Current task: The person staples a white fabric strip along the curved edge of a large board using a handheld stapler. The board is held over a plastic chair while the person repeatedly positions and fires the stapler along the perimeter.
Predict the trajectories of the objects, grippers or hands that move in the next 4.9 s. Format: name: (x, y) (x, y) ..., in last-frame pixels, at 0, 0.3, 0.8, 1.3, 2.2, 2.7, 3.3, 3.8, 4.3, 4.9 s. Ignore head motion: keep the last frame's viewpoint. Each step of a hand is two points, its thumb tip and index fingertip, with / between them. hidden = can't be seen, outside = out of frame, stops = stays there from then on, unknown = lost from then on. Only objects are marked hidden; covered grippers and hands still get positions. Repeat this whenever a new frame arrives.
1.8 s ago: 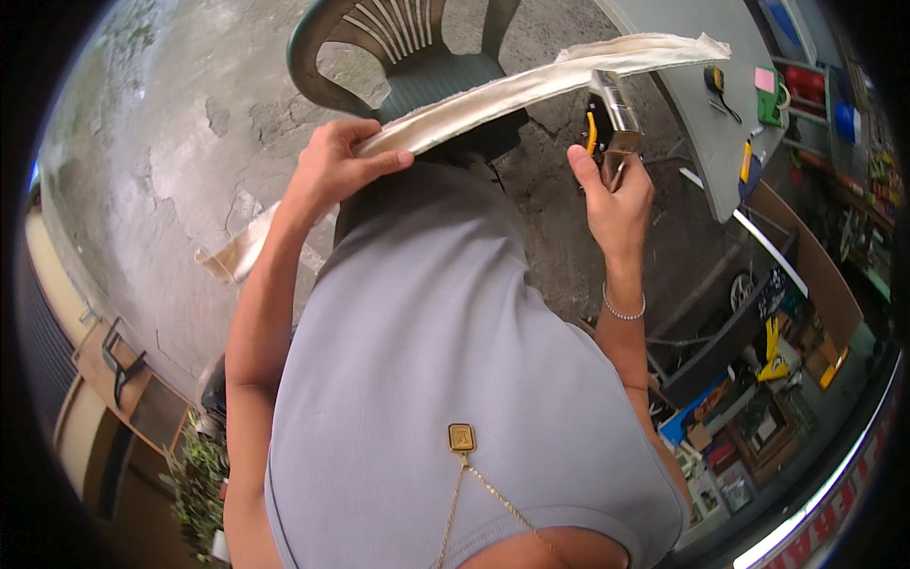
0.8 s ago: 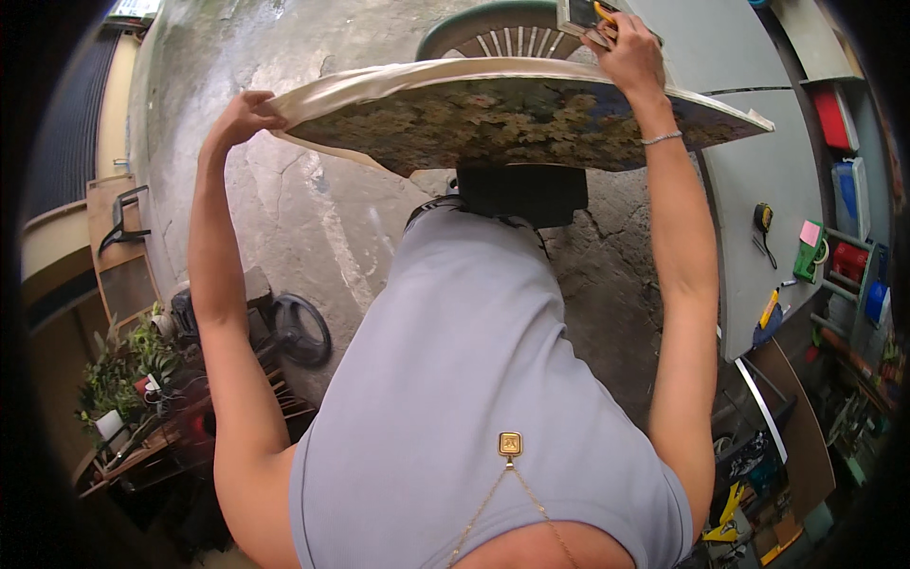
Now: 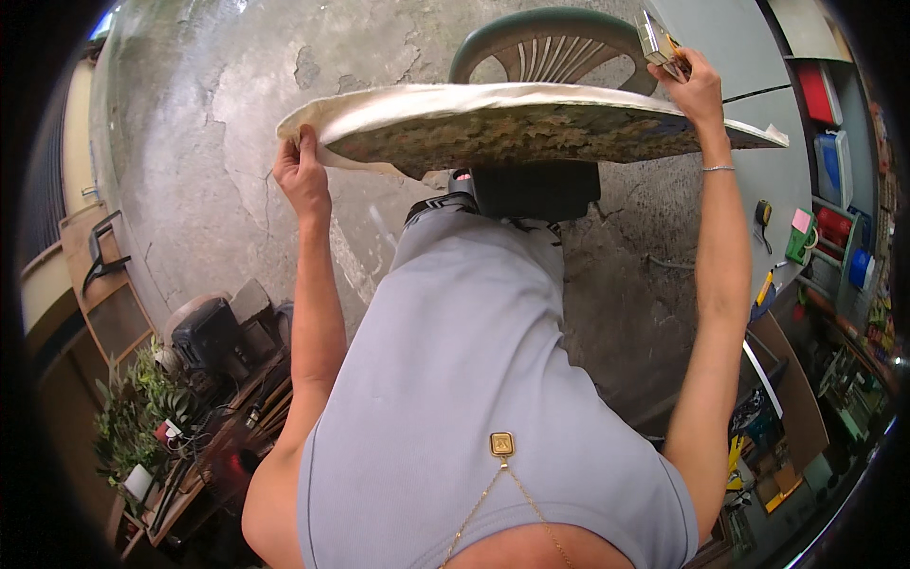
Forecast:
large board covered with white-edged painted canvas: (512, 125) (509, 126) (522, 131) (553, 132) (587, 138) (586, 145) (581, 159) (578, 168) (578, 174) (579, 179)
chrome staple gun with yellow grip: (661, 46) (666, 47) (663, 58) (652, 62) (646, 86) (657, 120) (671, 183) (575, 270) (578, 273) (579, 280)
left hand: (302, 128)/(311, 123) (295, 128)/(309, 122) (324, 120)/(332, 125) (540, 112)/(513, 106) (545, 148)/(523, 146) (542, 151)/(521, 149) (554, 180)/(540, 193) (562, 202)/(542, 218) (566, 211)/(551, 227) (569, 219)/(546, 233)
right hand: (646, 66)/(672, 53) (651, 70)/(676, 54) (650, 79)/(675, 60) (642, 86)/(667, 63) (648, 92)/(664, 70) (638, 95)/(663, 77) (639, 219)/(666, 206) (556, 297)/(578, 304) (560, 301)/(582, 304) (561, 294)/(586, 298)

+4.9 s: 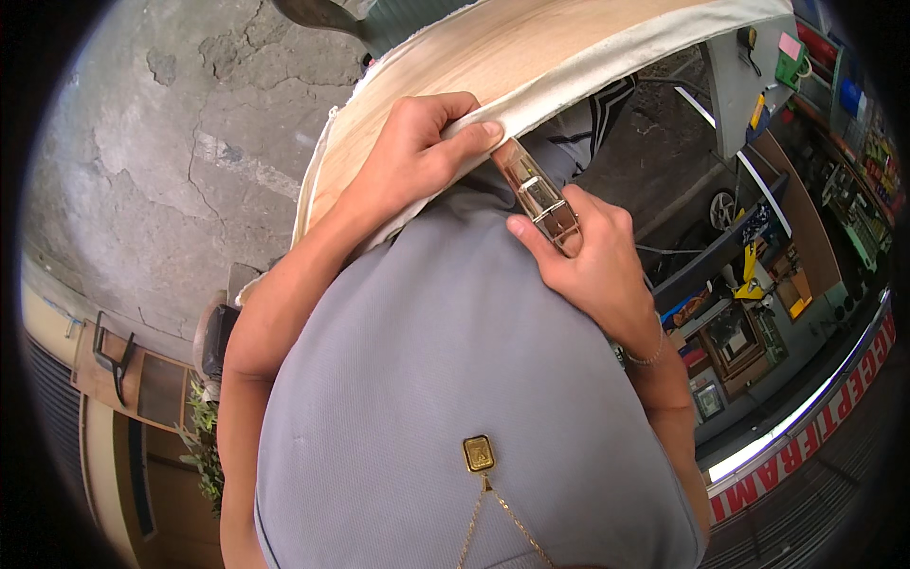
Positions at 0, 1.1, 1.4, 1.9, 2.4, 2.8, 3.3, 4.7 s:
large board covered with white-edged painted canvas: (498, 65) (481, 65) (474, 66) (476, 78) (493, 89) (498, 95) (495, 95) (493, 82)
chrome staple gun with yellow grip: (537, 196) outside outside (688, 31) (541, 208) (531, 217) (529, 215) (617, 170)
left hand: (499, 130)/(475, 152) (449, 111)/(421, 115) (441, 104)/(424, 112) (457, 127)/(437, 129) (477, 146)/(448, 165) (487, 158)/(468, 168) (487, 158)/(477, 162) (470, 128)/(454, 138)
right hand: (519, 224)/(553, 213) outside outside (642, 49)/(682, 3) (539, 265)/(551, 218) (520, 265)/(543, 236) (516, 260)/(542, 234) (579, 241)/(590, 170)

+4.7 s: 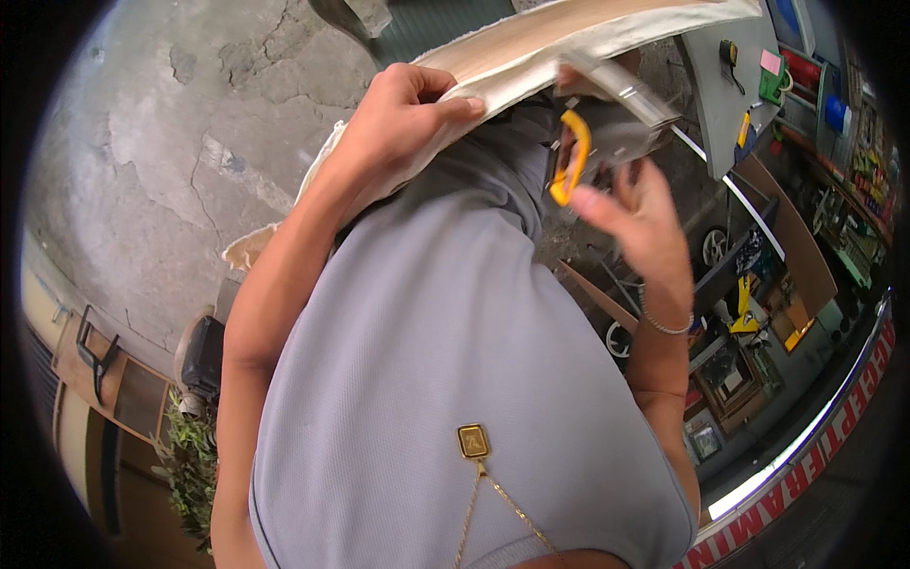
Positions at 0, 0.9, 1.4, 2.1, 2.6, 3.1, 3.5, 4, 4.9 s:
large board covered with white-edged painted canvas: (495, 65) (460, 48) (464, 67) (479, 84) (482, 87) (483, 91) (485, 79) (448, 74) (386, 59)
chrome staple gun with yellow grip: (609, 128) (577, 44) outside (513, 199) (511, 200) (514, 203) (555, 167) outside outside
left hand: (472, 105)/(456, 119) (421, 76)/(403, 81) (433, 104)/(415, 111) (463, 141)/(441, 161) (469, 142)/(450, 161) (471, 147)/(453, 164) (460, 126)/(445, 142) (403, 127)/(381, 124) (208, 222)/(214, 204)
right hand: (578, 190)/(583, 138) outside (567, 9)/outside (497, 254)/(528, 226) (490, 249)/(525, 225) (490, 238)/(528, 226) (544, 230)/(565, 199) outside outside

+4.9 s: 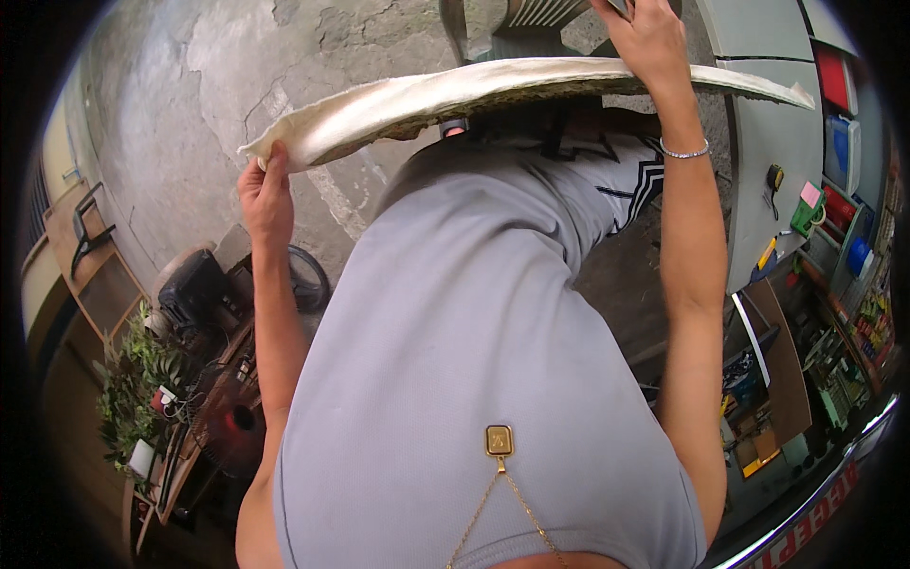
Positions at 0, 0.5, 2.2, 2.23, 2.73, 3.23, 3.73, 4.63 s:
large board covered with white-edged painted canvas: (498, 83) (484, 85) (541, 81) (541, 82) (547, 94) (557, 118) (553, 133) (557, 140)
chrome staple gun with yellow grip: (623, 7) (628, 6) hidden hidden hidden (599, 217) (533, 252) (530, 250)
left hand: (268, 154)/(281, 141) (264, 136)/(280, 129) (530, 74)/(513, 117) (529, 77)/(511, 120) (534, 113)/(492, 142) (543, 159)/(508, 187) (540, 170)/(518, 197) (543, 178)/(524, 204)
right hand: outside outside (592, 7)/outside (592, 9)/outside (602, 30)/(622, 7) (602, 266)/(623, 217) (518, 299)/(548, 273) (512, 275)/(545, 279)

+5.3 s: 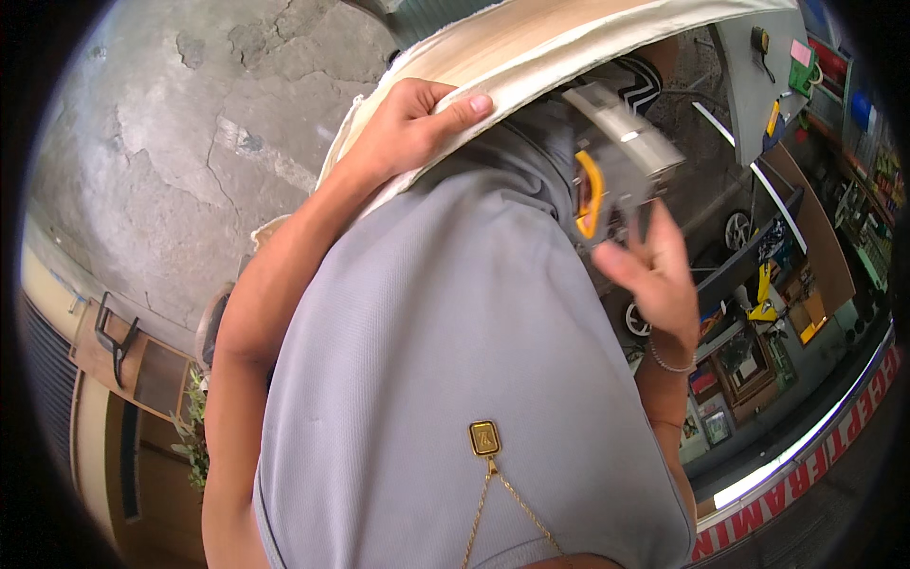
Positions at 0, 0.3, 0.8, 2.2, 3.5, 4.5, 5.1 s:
large board covered with white-edged painted canvas: (505, 60) (488, 49) (476, 53) (488, 73) (494, 85) (456, 17) (458, 7)
chrome staple gun with yellow grip: (619, 159) outside outside (506, 205) (512, 205) outside outside
left hand: (491, 103)/(474, 134) (472, 90)/(450, 95) (455, 103)/(408, 117) (463, 137)/(416, 147) (472, 147)/(425, 155) (370, 97)/(353, 91) (347, 73)/(335, 78)
right hand: (596, 245)/(602, 183) (632, 25)/outside outside (506, 266)/(533, 212) (496, 239)/(531, 231) outside outside

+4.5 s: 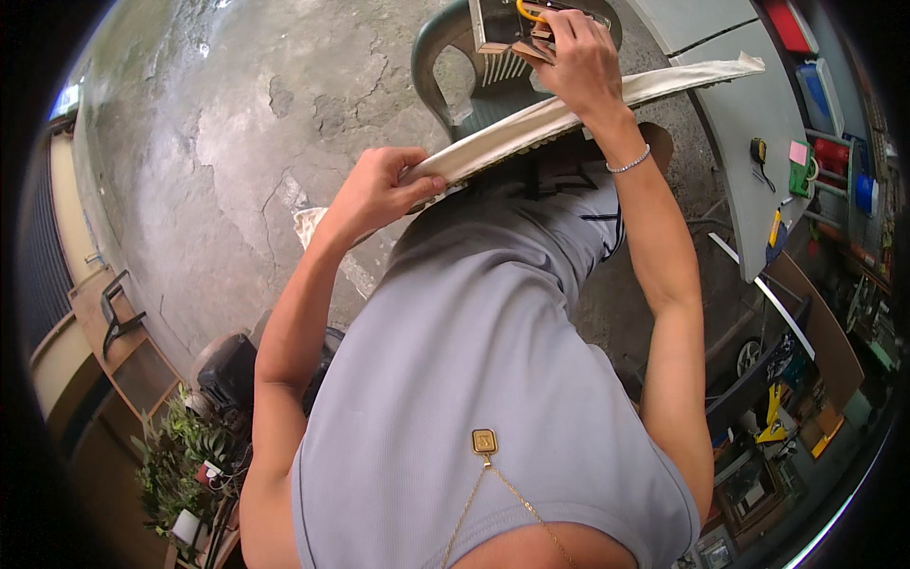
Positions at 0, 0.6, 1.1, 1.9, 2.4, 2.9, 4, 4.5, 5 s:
large board covered with white-edged painted canvas: (512, 135) (514, 128) (506, 133) (524, 156) (520, 168) (508, 175) (498, 175) (516, 152) (580, 135)
chrome staple gun with yellow grip: (512, 26) (504, 25) (528, 38) (550, 250) (532, 277) (504, 277) (505, 280) (605, 235) (648, 255)
left hand: (444, 182)/(430, 176) (430, 160)/(420, 161) (429, 162)/(425, 155) (460, 207)/(448, 212) (470, 218)/(460, 232) (469, 217)/(463, 229) (472, 214)/(461, 228) (450, 209)/(444, 216) (439, 205)/(432, 211)
right hand: (526, 47)/(543, 18) (505, 27)/(525, 5) (506, 29)/(529, 8) (583, 277)/(586, 224) (521, 319)/(550, 285) (492, 318)/(526, 290) (498, 313)/(524, 293) (565, 289)/(576, 264) (679, 513)/(669, 291)

